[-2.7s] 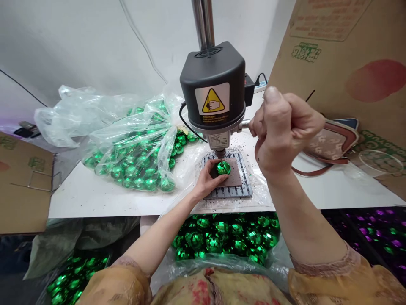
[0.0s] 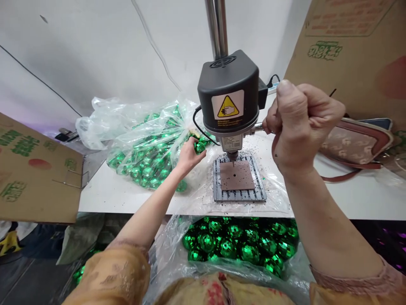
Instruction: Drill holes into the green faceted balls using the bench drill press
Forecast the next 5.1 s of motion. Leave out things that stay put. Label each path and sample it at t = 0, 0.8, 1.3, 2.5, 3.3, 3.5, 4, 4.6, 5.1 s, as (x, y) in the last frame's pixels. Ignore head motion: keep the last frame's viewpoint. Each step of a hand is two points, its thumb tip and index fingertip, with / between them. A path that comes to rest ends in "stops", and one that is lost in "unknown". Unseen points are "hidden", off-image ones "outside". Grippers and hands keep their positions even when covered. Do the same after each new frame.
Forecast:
green faceted ball: (199, 147) (232, 168) (236, 171) (236, 171) hidden hidden hidden hidden hidden
green faceted ball: hidden hidden hidden hidden hidden hidden (197, 154) (198, 150) (224, 165)
drill press feed lever: (261, 128) (267, 128) (264, 127) (264, 132) (268, 135) (267, 132) (264, 128) stops
left hand: (204, 152)/(200, 143) (235, 170)/(229, 160) (241, 178)/(234, 164) (240, 178)/(233, 164) (276, 258)/(281, 241) (268, 245)/(276, 236) (200, 164)/(202, 152) (204, 153)/(200, 143) (227, 169)/(221, 159)
right hand: (284, 83)/(283, 125) (285, 82)/(286, 128) (283, 97)/(284, 137) (273, 149)/(287, 168) (292, 95)/(292, 123) (287, 88)/(289, 126) (283, 88)/(285, 131) (284, 90)/(283, 132) (287, 90)/(284, 133)

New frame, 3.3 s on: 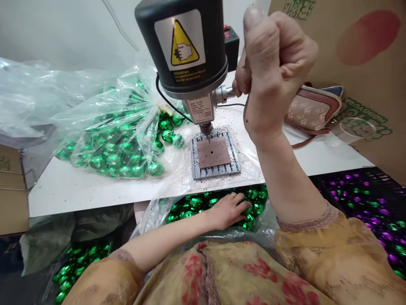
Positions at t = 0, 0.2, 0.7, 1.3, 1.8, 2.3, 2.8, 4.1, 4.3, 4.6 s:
green faceted ball: hidden hidden (170, 136) (168, 131) (199, 145) (207, 148) (211, 149) (211, 149) (208, 149) (242, 195)
drill press feed lever: (232, 91) (231, 87) (228, 85) (229, 85) (230, 83) (232, 84) (231, 85) (233, 96) (231, 88) (235, 89)
left hand: (247, 219)/(251, 206) (241, 210)/(247, 202) (175, 146)/(176, 133) (176, 133)/(171, 122) (201, 147)/(195, 138) (211, 153)/(206, 139) (216, 154)/(209, 140) (217, 154)/(208, 141) (214, 154)/(202, 144) (245, 201)/(239, 185)
right hand: (255, 7)/(259, 76) outside/(256, 81) (246, 10)/(252, 88) (249, 18)/(250, 91) (251, 13)/(251, 91) (255, 13)/(252, 91) (249, 35)/(253, 100) (241, 104)/(254, 133) (241, 27)/(250, 89) outside/(255, 60)

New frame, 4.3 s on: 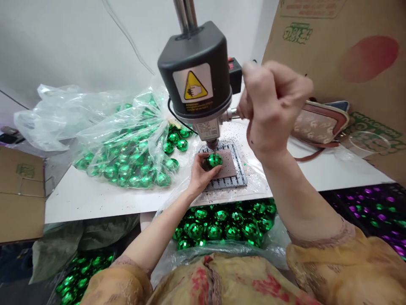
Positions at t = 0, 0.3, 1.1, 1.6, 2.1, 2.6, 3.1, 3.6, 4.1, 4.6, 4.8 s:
green faceted ball: (214, 161) (250, 209) hidden hidden hidden hidden hidden hidden hidden hidden hidden
green faceted ball: (182, 145) (182, 145) (182, 145) (182, 145) (179, 139) (203, 158) (211, 158) (217, 161) stops
left hand: (221, 166)/(209, 156) (253, 216)/(246, 198) (280, 266)/(282, 265) (221, 185)/(226, 180) (184, 138)/(183, 132) (201, 154)/(202, 148) (214, 159)/(210, 147) (224, 166)/(215, 153) stops
right hand: (244, 68)/(254, 114) (242, 46)/(257, 93) (244, 40)/(258, 101) (245, 59)/(252, 109) (246, 62)/(253, 113) (248, 59)/(256, 112) (250, 60)/(256, 112) (250, 61)/(256, 112) (251, 98)/(264, 131) (249, 118)/(262, 142) (249, 122)/(261, 145)

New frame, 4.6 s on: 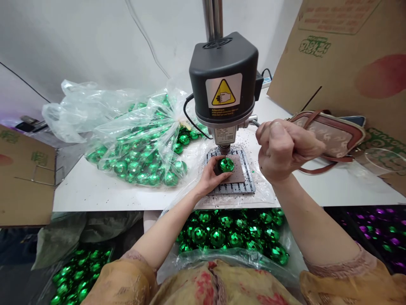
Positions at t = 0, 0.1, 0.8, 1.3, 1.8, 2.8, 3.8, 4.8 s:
green faceted ball: hidden hidden hidden hidden (184, 136) (215, 160) (226, 165) (227, 165)
left hand: (233, 172)/(225, 158) (233, 172)/(224, 158) (229, 172)/(217, 161) (276, 252)/(281, 228) (188, 138)/(187, 137) (217, 163)/(213, 152) (233, 172)/(225, 158) (233, 172)/(225, 158)
right hand: (272, 127)/(280, 151) (271, 131)/(278, 154) (273, 59)/(277, 104) (276, 53)/(284, 104) (275, 62)/(275, 111) (291, 67)/(282, 113) (284, 61)/(282, 115) (275, 123)/(282, 148)

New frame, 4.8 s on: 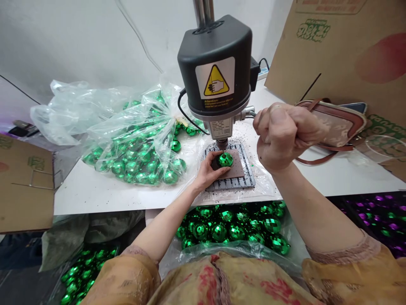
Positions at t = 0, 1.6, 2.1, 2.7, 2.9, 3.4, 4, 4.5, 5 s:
green faceted ball: (225, 160) (263, 221) hidden hidden hidden hidden hidden hidden hidden
green faceted ball: hidden hidden hidden (182, 141) (194, 148) (217, 156) (225, 160) stops
left hand: (232, 167)/(223, 153) (268, 236)/(269, 215) (224, 189)/(229, 192) (184, 141)/(182, 133) (191, 146)/(190, 140) (220, 159)/(212, 150) (230, 166)/(222, 154) stops
right hand: (273, 112)/(280, 140) (261, 30)/(285, 74) (273, 31)/(277, 94) (268, 33)/(272, 97) (272, 34)/(272, 97) (279, 30)/(278, 95) (271, 29)/(282, 94) (278, 68)/(280, 117) (271, 111)/(281, 140)

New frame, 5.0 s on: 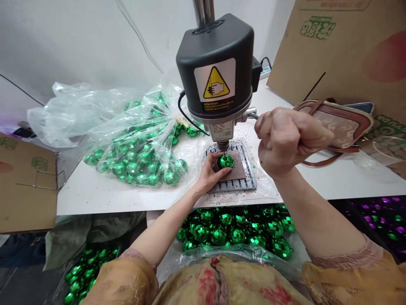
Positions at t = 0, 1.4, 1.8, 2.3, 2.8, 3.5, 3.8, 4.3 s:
green faceted ball: (181, 167) (181, 167) (181, 167) (178, 167) (186, 153) (220, 159) (223, 160) (227, 162)
left hand: (231, 168)/(223, 156) (263, 229)/(266, 215) (231, 207)/(239, 205) (181, 162)/(181, 159) (188, 153)/(185, 143) (222, 161)/(214, 154) (227, 164)/(219, 154) (232, 167)/(223, 155)
right hand: (275, 114)/(284, 144) (277, 47)/(291, 100) (279, 52)/(279, 109) (279, 59)/(276, 113) (282, 59)/(276, 113) (291, 49)/(281, 111) (291, 47)/(280, 110) (284, 79)/(284, 126)

